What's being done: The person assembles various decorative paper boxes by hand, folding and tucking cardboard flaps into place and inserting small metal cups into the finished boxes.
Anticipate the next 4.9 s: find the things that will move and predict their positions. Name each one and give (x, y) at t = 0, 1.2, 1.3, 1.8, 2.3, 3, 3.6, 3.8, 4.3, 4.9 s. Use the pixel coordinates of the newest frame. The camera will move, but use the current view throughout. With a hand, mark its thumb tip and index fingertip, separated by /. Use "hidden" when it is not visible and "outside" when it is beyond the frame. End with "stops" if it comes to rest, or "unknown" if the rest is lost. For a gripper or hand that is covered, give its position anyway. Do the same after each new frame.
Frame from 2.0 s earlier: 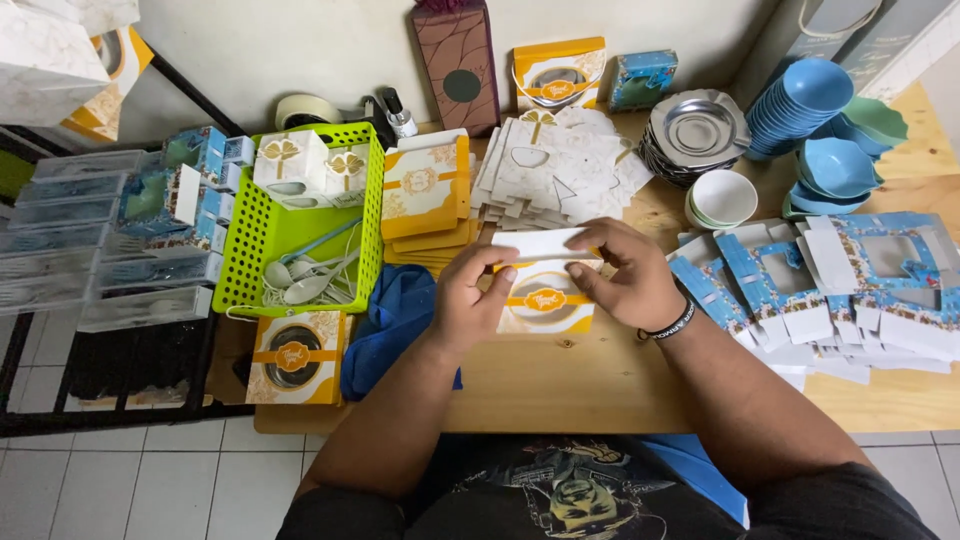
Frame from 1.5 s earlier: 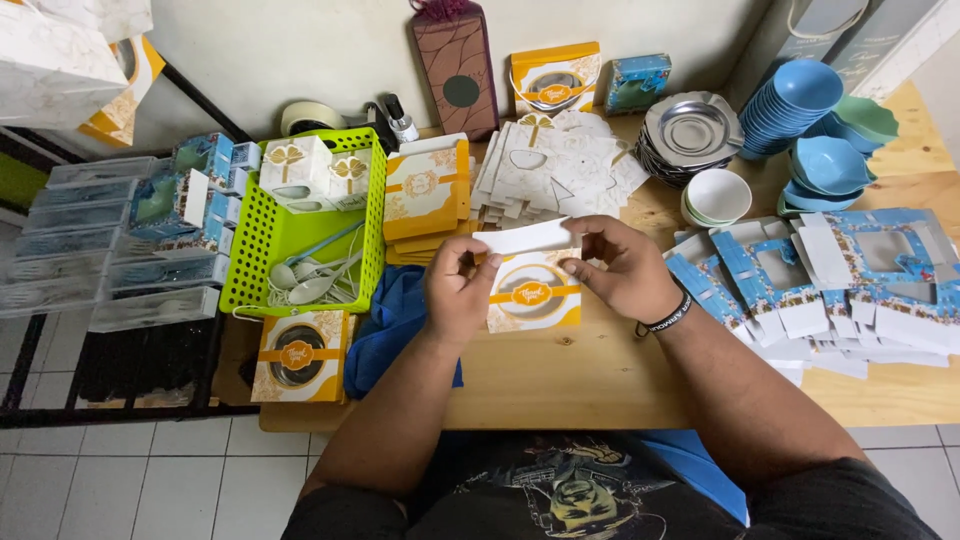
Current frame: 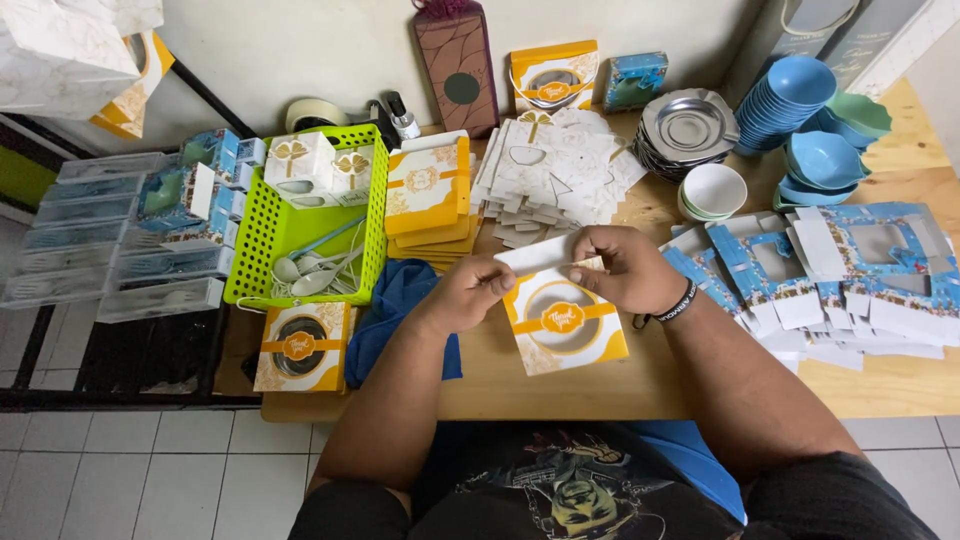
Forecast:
orange and white window gift box: (561, 310) (523, 271) (523, 272) (527, 277) (528, 280) (530, 281) (543, 284) (541, 283) (539, 271) (543, 265)
shiny metal ashtray dish: (689, 125) (676, 118) (675, 114) (587, 110) (532, 182) (532, 200) (529, 240) (535, 236) (538, 271) (542, 275)
left hand: (514, 268)/(498, 299) (507, 260)/(483, 228) (505, 261)/(483, 228) (509, 262)/(489, 229) (508, 263)/(488, 226) (512, 268)/(489, 227) (518, 272)/(494, 233) (519, 271)/(496, 232) (519, 269)/(498, 233) (514, 267)/(485, 238)
right hand: (570, 273)/(577, 268) (654, 153)/(666, 148) (674, 133)/(681, 131) (616, 134)/(613, 133) (580, 189)/(553, 188) (582, 190)/(570, 166) (561, 205)/(545, 193) (570, 200)/(550, 189) (555, 243)/(553, 206) (574, 254)/(593, 219)

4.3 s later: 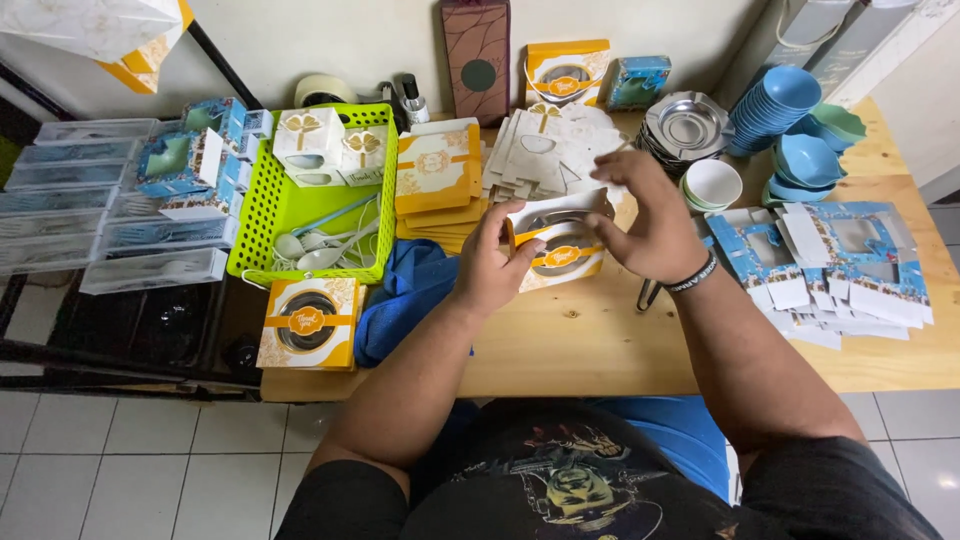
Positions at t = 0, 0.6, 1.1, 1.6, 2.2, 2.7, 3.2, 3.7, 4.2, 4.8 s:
orange and white window gift box: (559, 247) (559, 244) (562, 251) (565, 256) (568, 261) (569, 259) (569, 260) (568, 265) (560, 256) (561, 221)
shiny metal ashtray dish: (559, 246) (559, 253) (564, 261) (566, 264) (570, 269) (569, 264) (571, 261) (570, 272) (561, 267) (560, 223)
left hand: (539, 245)/(522, 208) (533, 244)/(507, 214) (541, 243)/(540, 232) (547, 241)/(541, 232) (542, 239)/(545, 242) (548, 244)/(547, 238) (544, 238)/(552, 219) (558, 248)/(561, 249) (550, 248)/(543, 241) (517, 222)/(511, 205)
right hand: (588, 213)/(590, 177) (592, 233)/(613, 199) (601, 227)/(607, 234) (596, 230)/(586, 228) (598, 229)/(594, 241) (592, 234)/(589, 227) (600, 230)/(592, 224) (589, 248)/(580, 243) (586, 245)/(582, 221) (584, 230)/(580, 210)

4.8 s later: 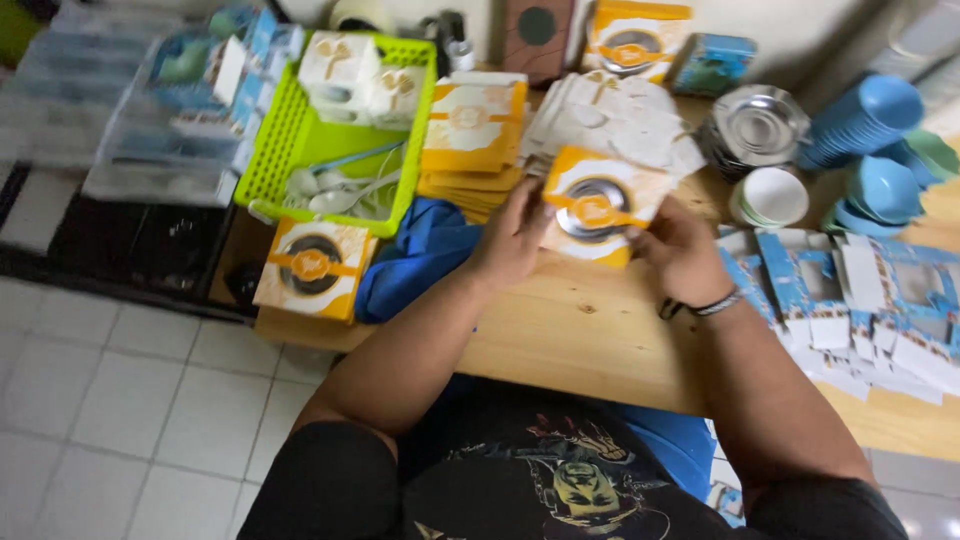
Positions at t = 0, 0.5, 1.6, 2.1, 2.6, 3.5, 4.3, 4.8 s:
orange and white window gift box: (597, 208) (419, 217) (293, 266) (302, 266) stops
shiny metal ashtray dish: (595, 210) (416, 217) (291, 266) (301, 266) stops
flat white marbled box with gold bow: (615, 123) (615, 123) (615, 123) (615, 123) (619, 129) (619, 115) (572, 170) (578, 198)
left hand: (550, 202)/(546, 182) (600, 241)/(597, 212) (568, 253)/(575, 225) (563, 222)/(568, 205) (558, 220)/(563, 200) (540, 203)/(543, 181) (528, 183)/(520, 152) (561, 229)/(548, 173)
right hand: (621, 224)/(621, 201) (446, 234)/(482, 144) (284, 328)/(290, 268) (600, 169)/(644, 129) (619, 180)/(658, 142) (671, 146)/(669, 147) (631, 196)/(660, 148) (595, 227)/(628, 154)

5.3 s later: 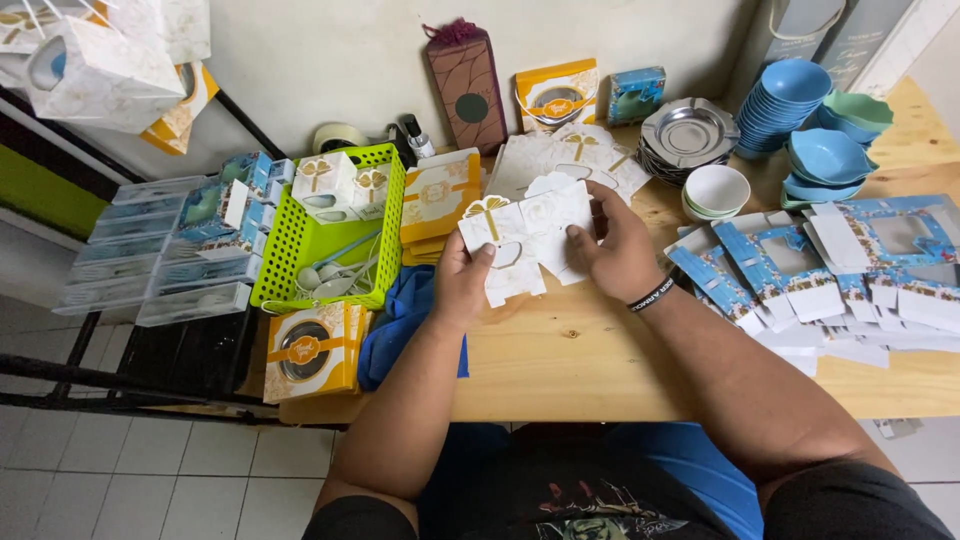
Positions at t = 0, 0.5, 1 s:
flat white marbled box with gold bow: (526, 237) (548, 237) (539, 249)
left hand: (495, 247)/(488, 226) (525, 274)/(510, 266) (543, 309)/(542, 256)
right hand: (576, 227)/(587, 187) (549, 254)/(551, 217) (553, 264)/(548, 248)

